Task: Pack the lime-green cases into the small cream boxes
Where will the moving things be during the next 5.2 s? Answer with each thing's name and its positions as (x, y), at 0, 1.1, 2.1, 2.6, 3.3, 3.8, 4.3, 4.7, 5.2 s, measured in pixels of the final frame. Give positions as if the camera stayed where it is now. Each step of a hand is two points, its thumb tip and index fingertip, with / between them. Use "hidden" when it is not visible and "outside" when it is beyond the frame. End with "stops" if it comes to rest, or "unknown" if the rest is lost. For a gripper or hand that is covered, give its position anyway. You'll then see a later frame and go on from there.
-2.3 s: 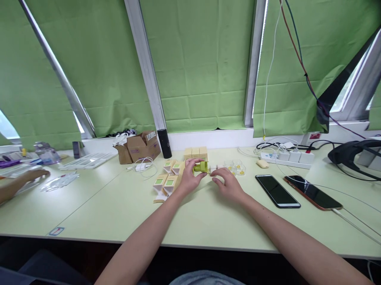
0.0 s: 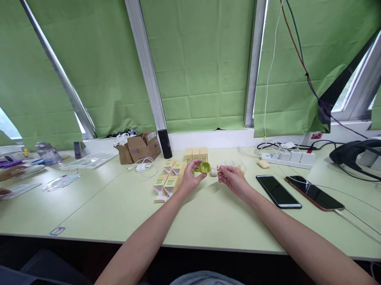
lime-green case: (204, 168) (208, 170) (210, 174) (211, 174) (211, 175) (208, 171) (212, 170) stops
left hand: (206, 174)/(202, 162) (209, 177)/(207, 166) (213, 181)/(213, 169) (213, 181)/(213, 169) (213, 182)/(213, 169) (209, 178)/(210, 166) (210, 175)/(209, 164) (210, 171)/(209, 173) (211, 172)/(209, 175)
right hand: (220, 166)/(218, 171) (217, 172)/(215, 171) (217, 173)/(214, 175) (217, 174)/(214, 176) (216, 174)/(213, 177) (218, 177)/(212, 167) (219, 175)/(213, 163) (219, 176)/(213, 166) (218, 177)/(212, 168)

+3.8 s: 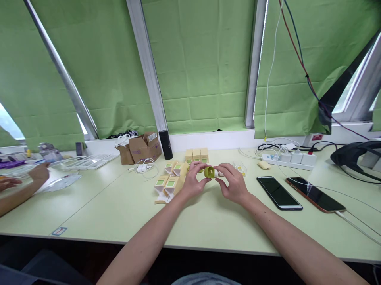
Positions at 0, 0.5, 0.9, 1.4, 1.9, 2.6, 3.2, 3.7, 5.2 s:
left hand: (210, 179)/(210, 167) (211, 176)/(210, 165) (210, 172)/(210, 174) (212, 173)/(210, 176) (210, 172)/(208, 175) (205, 173)/(205, 166) (212, 178)/(213, 167) stops

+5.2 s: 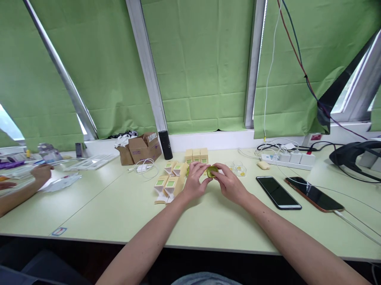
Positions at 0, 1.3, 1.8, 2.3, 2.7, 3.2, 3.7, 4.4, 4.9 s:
lime-green case: (212, 171) (214, 173) (214, 174) (207, 169) (204, 167) (204, 167) (200, 165) (203, 167) (204, 169)
small white plastic insert: hidden hidden hidden (214, 173) (214, 173) (215, 169) (216, 164) (217, 169) (218, 172)
left hand: (212, 177)/(213, 166) (211, 179)/(214, 166) (211, 179)/(215, 169) (209, 175)/(205, 164) (208, 173)/(203, 162) (209, 173)/(201, 163) (205, 171)/(197, 162) (207, 174)/(200, 164) (206, 175)/(202, 164)
right hand: (218, 177)/(209, 174) (220, 167)/(219, 175) (220, 167)/(218, 175) (223, 178)/(221, 175) (221, 177)/(217, 171) (217, 174)/(214, 173) (218, 163)/(217, 166) (216, 174)/(218, 168) (214, 174)/(216, 171)

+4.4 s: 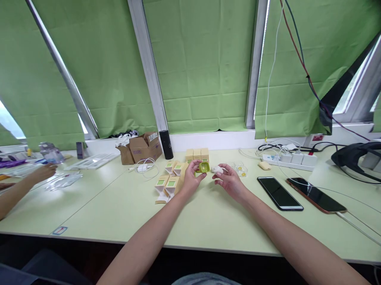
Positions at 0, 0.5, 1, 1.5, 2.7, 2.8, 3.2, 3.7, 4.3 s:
lime-green case: (204, 167) (205, 169) (206, 170) (209, 171) (211, 172) (211, 171) stops
left hand: (208, 174)/(201, 163) (207, 175)/(203, 164) (207, 176)/(205, 165) (210, 179)/(209, 167) (212, 179)/(211, 168) (212, 178)/(212, 167) (213, 176)/(212, 163) (210, 171)/(209, 161) (214, 174)/(213, 164)
right hand: (217, 174)/(220, 168) (215, 174)/(218, 171) (217, 169)/(217, 167) (214, 171)/(213, 172) (214, 171)/(212, 168) (214, 170)/(212, 167) (214, 169)/(215, 167) (213, 172)/(214, 170) (216, 176)/(210, 167)

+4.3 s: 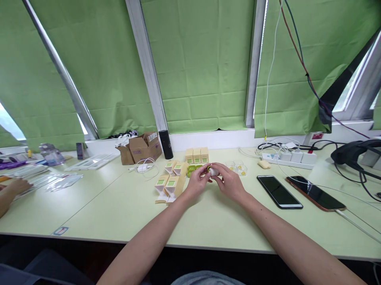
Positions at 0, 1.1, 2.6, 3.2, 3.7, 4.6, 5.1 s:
right hand: (215, 175)/(209, 166) (216, 174)/(208, 166) (214, 173)/(207, 167) (215, 175)/(209, 166) (216, 174)/(209, 169) (216, 175)/(213, 165) (216, 167)/(217, 163)

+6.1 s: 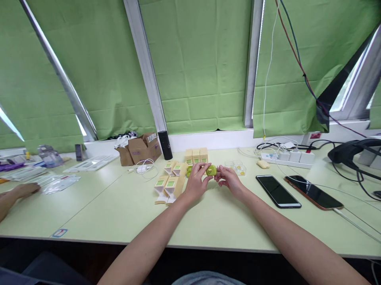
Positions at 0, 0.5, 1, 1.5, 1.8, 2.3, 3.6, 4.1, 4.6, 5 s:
lime-green case: (211, 170) (202, 165) (201, 165) (201, 165) (201, 165) (201, 164) (206, 169) (208, 170) stops
clear plastic cover with yellow sticker: hidden hidden (230, 171) (212, 183) (212, 183) (213, 179) (211, 175) stops
left hand: (210, 176)/(212, 164) (207, 167)/(204, 168) (204, 164)/(203, 169) (203, 164)/(202, 169) (203, 163)/(202, 169) (202, 163)/(202, 170) (209, 169)/(208, 173) (210, 171)/(210, 171) (210, 171)/(210, 168) (212, 174)/(208, 167)
right hand: (218, 165)/(216, 173) (232, 169)/(229, 168) (234, 172)/(231, 172) (218, 186)/(213, 181) (217, 188)/(212, 174) (212, 178)/(212, 171) (212, 173)/(212, 169) (212, 174)/(212, 170) (212, 175)/(212, 170) (213, 175)/(215, 164)

